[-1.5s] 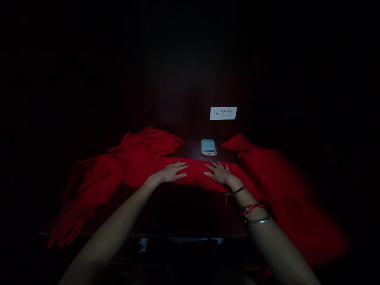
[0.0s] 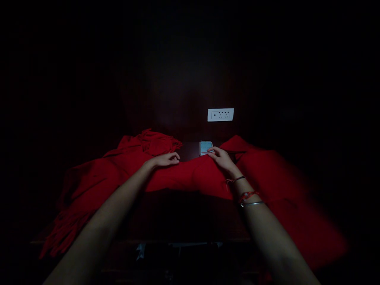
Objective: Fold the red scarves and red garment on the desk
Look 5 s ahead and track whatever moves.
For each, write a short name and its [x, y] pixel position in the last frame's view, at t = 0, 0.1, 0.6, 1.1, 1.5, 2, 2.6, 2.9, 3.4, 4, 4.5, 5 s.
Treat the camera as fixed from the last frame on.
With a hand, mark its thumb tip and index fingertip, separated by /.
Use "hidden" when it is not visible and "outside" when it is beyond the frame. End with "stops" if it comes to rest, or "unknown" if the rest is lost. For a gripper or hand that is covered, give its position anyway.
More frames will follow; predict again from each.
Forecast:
long red fringed scarf: [191, 174] [191, 174] [185, 178] [185, 176] [183, 176] [188, 179] [189, 182] [190, 181] [190, 182] [187, 183] [183, 180] [178, 183]
left hand: [180, 163]/[178, 162] [178, 166]/[176, 164] [167, 162]/[163, 165] [169, 161]/[170, 163] [165, 160]/[165, 162] [174, 181]/[179, 172] [194, 178]/[196, 169] [195, 186]/[197, 173] [195, 186]/[195, 172] [183, 173]/[185, 164] [166, 165]/[166, 166] [167, 173]/[169, 170]
right hand: [209, 154]/[207, 152] [209, 153]/[207, 151] [208, 157]/[206, 155] [199, 176]/[198, 167] [204, 186]/[199, 173] [205, 180]/[202, 171] [206, 182]/[203, 170] [207, 186]/[206, 174] [221, 181]/[221, 169] [205, 180]/[203, 168] [199, 178]/[199, 169] [183, 174]/[180, 171]

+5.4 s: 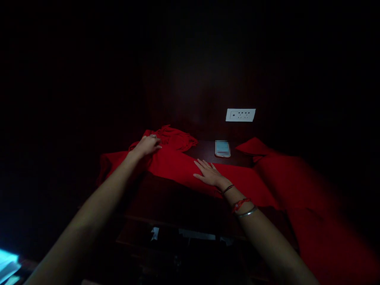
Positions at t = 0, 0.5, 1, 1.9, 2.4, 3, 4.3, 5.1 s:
long red fringed scarf: [187, 169] [188, 175] [191, 177] [203, 180] [209, 180] [210, 181] [201, 176] [223, 161]
left hand: [164, 148]/[164, 145] [176, 181]/[179, 170] [182, 190]/[186, 174] [199, 187]/[202, 175] [212, 176]/[214, 167] unknown
right hand: [194, 175]/[195, 161] [195, 176]/[197, 164] [197, 183]/[197, 171] [214, 193]/[213, 179] [235, 184]/[233, 172] [240, 205]/[235, 188] [218, 191]/[214, 187] [277, 169]/[268, 166]

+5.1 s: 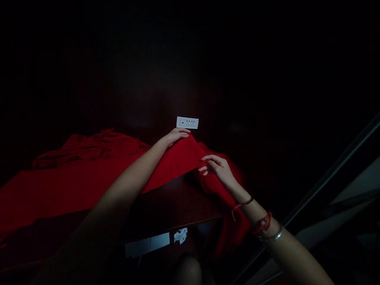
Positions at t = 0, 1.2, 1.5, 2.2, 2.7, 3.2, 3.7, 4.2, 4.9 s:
long red fringed scarf: [172, 162] [169, 181] [172, 180] [171, 182] [166, 181] [166, 176] stops
left hand: [189, 136]/[191, 132] [155, 197]/[169, 192] [154, 183]/[167, 176] [138, 196]/[163, 191] [139, 190]/[155, 188] [156, 185]/[167, 171] [179, 177]/[185, 169] [178, 173]/[182, 170] [179, 170]/[182, 169]
right hand: [208, 161]/[203, 161] [231, 179]/[227, 176] [237, 174]/[232, 173] [232, 178]/[228, 177] [210, 189]/[204, 182] [198, 173]/[197, 167] [216, 185]/[213, 177] [226, 175]/[223, 177] [229, 171]/[225, 172]

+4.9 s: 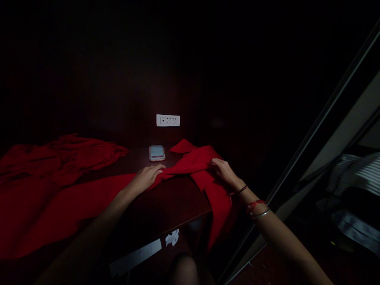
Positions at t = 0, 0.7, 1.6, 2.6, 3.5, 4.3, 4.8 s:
long red fringed scarf: [148, 177] [149, 177] [149, 184] stops
left hand: [162, 171]/[166, 170] [161, 176]/[163, 176] [186, 180]/[191, 176] [187, 178]/[188, 178] [188, 187]/[192, 185] [187, 190]/[190, 187] [186, 181]/[185, 183]
right hand: [214, 165]/[210, 167] [213, 167]/[208, 168] [205, 174]/[202, 170] [203, 173]/[200, 174] [210, 178]/[207, 178] [216, 178]/[209, 179] [202, 176]/[200, 176]

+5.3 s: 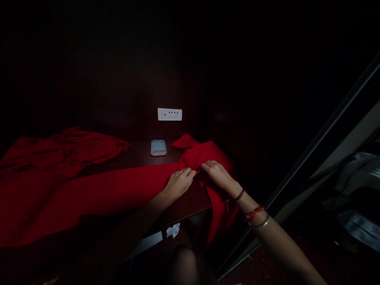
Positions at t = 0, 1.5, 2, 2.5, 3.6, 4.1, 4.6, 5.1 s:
long red fringed scarf: [150, 180] [152, 181] [153, 179] [152, 183] [142, 178] [144, 178] [143, 178] [139, 180]
left hand: [193, 179]/[193, 174] [203, 165]/[206, 155] [194, 165]/[197, 154] [161, 183]/[164, 170] [160, 183]/[168, 178] [166, 189]/[168, 180] [160, 185]/[162, 185] [168, 187]/[168, 187]
right hand: [205, 171]/[202, 170] [219, 174]/[218, 175] [219, 172]/[215, 172] [208, 179]/[205, 167] [186, 182]/[184, 177] [188, 178]/[186, 180] [183, 183]/[182, 184] [181, 185]/[178, 181]

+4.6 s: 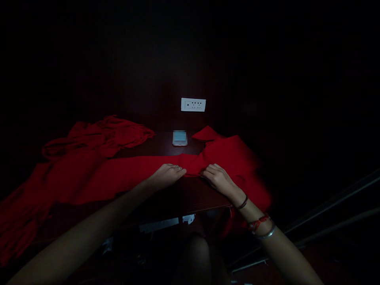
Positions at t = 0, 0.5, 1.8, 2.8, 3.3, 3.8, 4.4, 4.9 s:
long red fringed scarf: [165, 165] [161, 167] [155, 167] [156, 166] [159, 169] [152, 168] [153, 165] [155, 165]
left hand: [180, 175]/[182, 175] [187, 177]/[187, 177] [179, 177]/[176, 176] [176, 177]/[176, 176] [141, 178]/[152, 175] [137, 172]/[142, 173] [147, 167]/[148, 167] [146, 164]/[145, 168]
right hand: [203, 176]/[202, 177] [200, 178]/[198, 173] [193, 178]/[193, 179] [189, 178]/[188, 177] [194, 177]/[193, 178] [167, 175]/[164, 173] [166, 168]/[164, 163] [165, 165]/[163, 165]

